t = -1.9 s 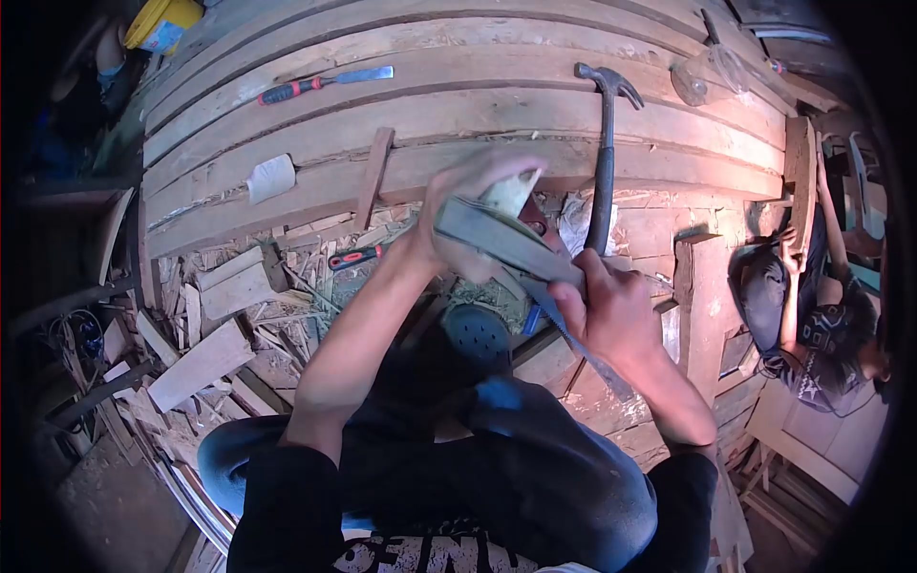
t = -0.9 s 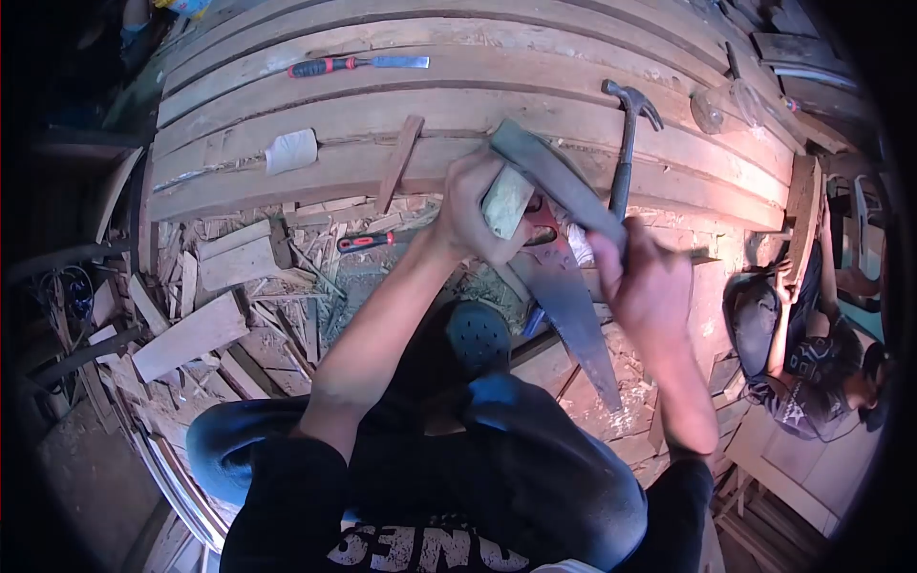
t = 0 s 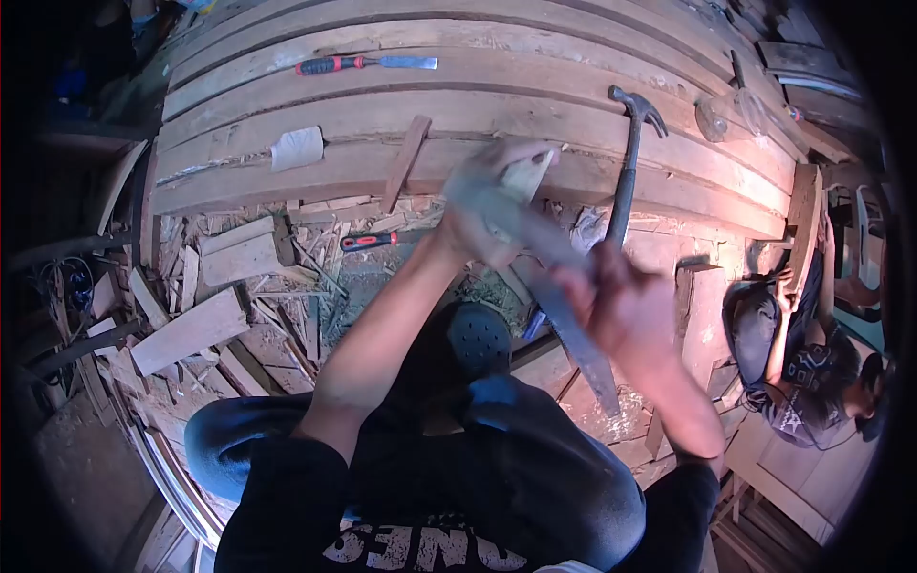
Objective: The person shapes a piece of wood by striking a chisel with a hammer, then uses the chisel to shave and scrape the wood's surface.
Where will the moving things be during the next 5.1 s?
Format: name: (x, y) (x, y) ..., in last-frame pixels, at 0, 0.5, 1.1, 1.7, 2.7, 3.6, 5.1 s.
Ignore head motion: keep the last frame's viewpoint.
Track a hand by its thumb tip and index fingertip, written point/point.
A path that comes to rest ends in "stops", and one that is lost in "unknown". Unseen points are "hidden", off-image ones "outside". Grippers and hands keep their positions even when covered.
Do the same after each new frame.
pale wooden block with shaped end: (519, 186) (515, 199) (510, 187) (520, 177) (533, 173) (454, 201) (500, 224)
long gray sanding block: (527, 226) (515, 243) (525, 218) (527, 222) (570, 223) hidden hidden
left hand: (530, 224)/(544, 169) (552, 222)/(544, 162) (526, 210)/(538, 154) (537, 213)/(543, 155) (546, 194)/(565, 156) (473, 177)/(477, 123) (395, 89)/(392, 103)
right hand: (562, 259)/(608, 250) (563, 258)/(612, 251) (555, 245)/(601, 240) (559, 252)/(610, 244) (602, 248)/(634, 242) (514, 314)/(539, 298) (488, 301)/(500, 258)

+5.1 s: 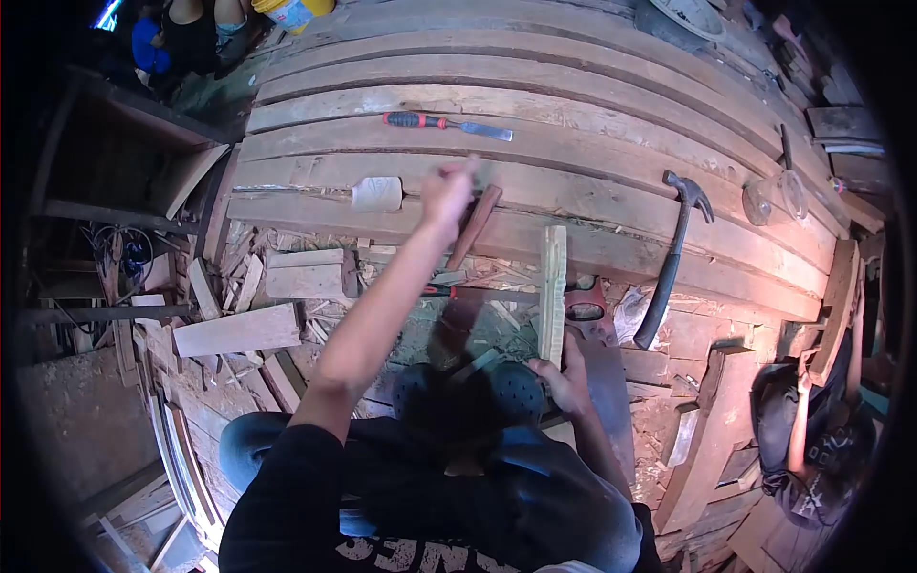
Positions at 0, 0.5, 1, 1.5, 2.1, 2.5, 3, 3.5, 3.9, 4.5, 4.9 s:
pale wooden block with shaped end: (552, 297) (544, 258) (540, 263) (543, 272) (558, 283) (547, 293) (536, 299) (538, 301) (536, 301) (528, 268) (528, 268)
chisel with red and black handle: (443, 125) (442, 124) (441, 121) (442, 118) (521, 165) (512, 195) (489, 201) (502, 213) (506, 265) (524, 301) (511, 298)
left hand: (475, 159)/(470, 170) (423, 110)/(415, 132) (418, 101)/(423, 113) (442, 55)/(439, 94) (496, 88)/(508, 140) (504, 142)/(505, 182) (446, 134)/(461, 174) (520, 183)/(513, 205) (535, 246)/(526, 260) (554, 297)/(539, 307) (540, 291)/(530, 302)
right hand: (530, 364)/(548, 327) (533, 342)/(543, 306) (541, 344)/(546, 311) (536, 344)/(542, 310) (545, 355)/(542, 316) (530, 360)/(544, 314) (515, 359)/(546, 322) (518, 353)/(545, 319) (514, 353)/(543, 318) (554, 343)/(591, 311) (607, 312)/(637, 296)

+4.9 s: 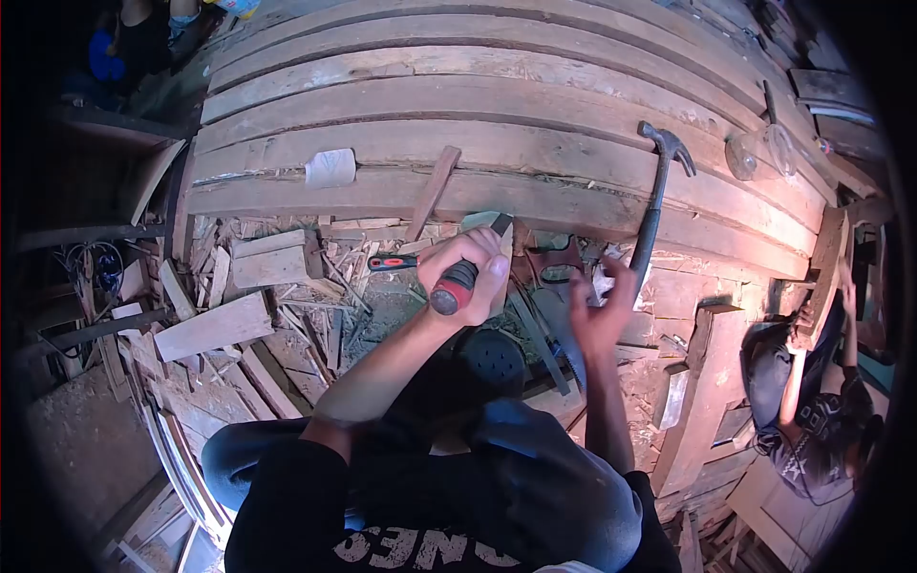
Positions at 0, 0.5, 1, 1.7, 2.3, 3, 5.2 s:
pale wooden block with shaped end: (484, 236) (484, 236) (484, 265) (483, 247) (481, 256) (495, 285) (500, 338)
chisel with red and black handle: (467, 268) (520, 304) (543, 290) (559, 304) (537, 323) (554, 348) (712, 327)
left hand: (500, 258)/(490, 270) (561, 327)/(540, 315) (497, 256)/(449, 229) (496, 257)/(477, 230) (515, 279)/(475, 233) (517, 309)/(498, 247) (527, 367)/(546, 328)
right hand: (583, 274)/(616, 256) (503, 294)/(511, 249) (518, 269)/(525, 255) (560, 354)/(545, 266) (538, 329)/(532, 298) (549, 326)/(542, 327) (721, 285)/(703, 313)

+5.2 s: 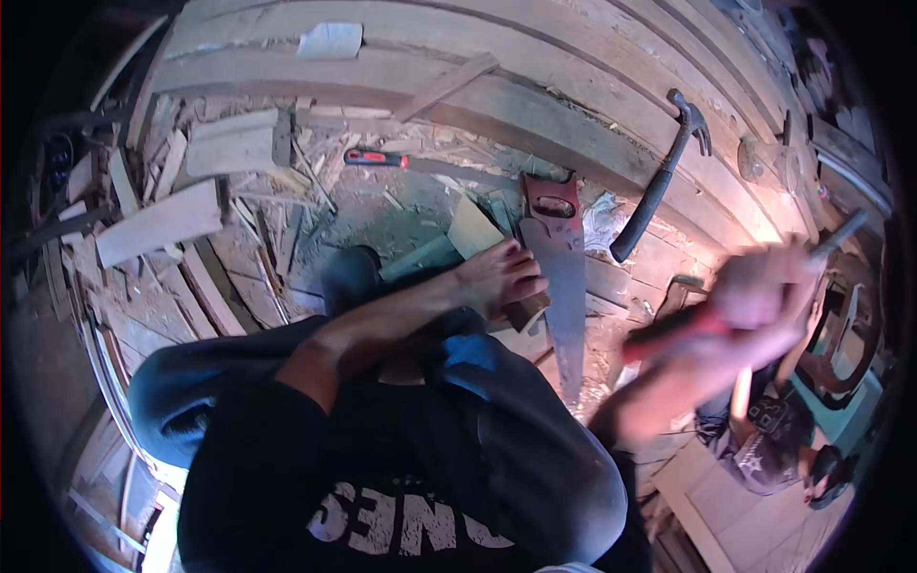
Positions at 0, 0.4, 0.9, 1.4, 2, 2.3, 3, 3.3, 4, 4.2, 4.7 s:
pale wooden block with shaped end: (494, 258) (520, 226) (520, 212) (528, 257) (502, 222) (510, 235) (502, 222) (498, 211) (534, 81) (470, 84) (450, 115)
chisel with red and black handle: (745, 294) (600, 303) (572, 257) (585, 236) (574, 257) (582, 242) (579, 251) (602, 242) (589, 234) (552, 222) (515, 266)
left hand: (507, 298)/(540, 258) (512, 245)/(545, 193) (513, 231)/(544, 197) (514, 271)/(545, 232) (485, 239)/(523, 201) (491, 251)/(527, 217) (480, 237)/(519, 219) (479, 227)/(518, 201) (566, 97)/(560, 49) (477, 57)/(474, 22) (338, 30)/(401, 23)
right hand: (762, 256)/(739, 278) (611, 271)/(592, 313) (577, 244)/(571, 266) (576, 216)/(572, 252) (566, 253)/(570, 269) (551, 221)/(549, 213) (555, 221)/(551, 224) (579, 226)/(578, 222) (553, 214)/(553, 207) (520, 215)/(525, 209) (490, 268)/(497, 256)

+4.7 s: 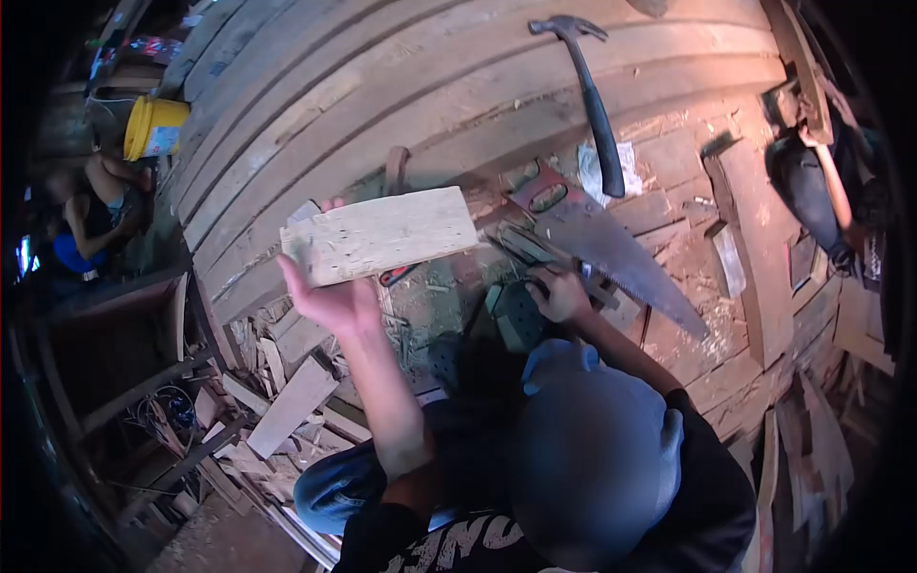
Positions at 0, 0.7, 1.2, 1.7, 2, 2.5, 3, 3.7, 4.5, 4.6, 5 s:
pale wooden block with shaped end: (381, 235) (275, 276) (214, 290) (243, 284) (274, 312) (256, 278) (257, 284) (254, 294) (253, 326) (255, 339) (248, 335)
long gray sanding block: hidden (546, 242) (130, 233) (181, 301) (204, 325) hidden hidden hidden hidden hidden hidden
left hand: (275, 257)/(306, 212) (224, 260)/(238, 219) (246, 291)/(194, 263) (271, 294)/(232, 254) (300, 317)/(255, 273) (293, 295)/(246, 250) (312, 295)/(250, 245) (299, 306)/(241, 256) (302, 336)/(233, 289) (303, 345)/(229, 297) (296, 349)/(200, 294)
right hand: (533, 286)/(532, 273) (566, 262)/(579, 226) (169, 265)/(167, 203) (219, 329)/(185, 265) (230, 348)/(224, 286) unknown

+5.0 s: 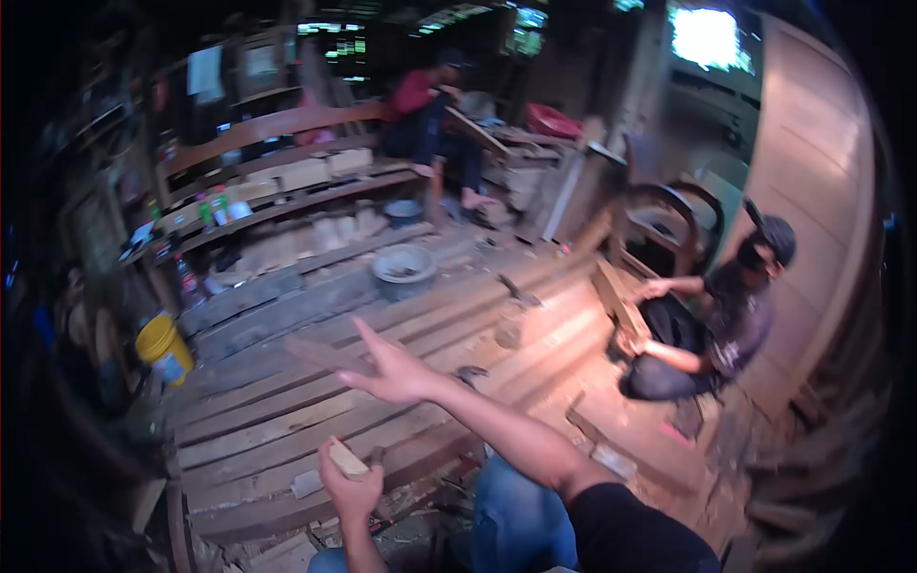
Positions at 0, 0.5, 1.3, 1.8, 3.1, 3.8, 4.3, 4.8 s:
pale wooden block with shaped end: (348, 460) (341, 467) (335, 478) (349, 472) (363, 469) (364, 471) (367, 478) (360, 489)
long gray sanding block: (330, 360) (348, 407) (319, 450) (319, 458) (349, 455) (340, 449) (340, 451) (336, 459)
left hand: (370, 467)/(332, 438) (362, 472)/(323, 448) (353, 480)/(328, 457) (360, 474)/(339, 455) (373, 474)/(357, 452) (379, 479)/(357, 449) (381, 488)/(353, 454) (376, 500)/(352, 464)
right hand: (343, 373)/(360, 311) (361, 424)/(358, 391) (340, 463)/(312, 441) (345, 463)/(320, 447) (372, 462)/(346, 445) (372, 458)/(345, 441) (368, 463)/(343, 441) (368, 468)/(341, 451)

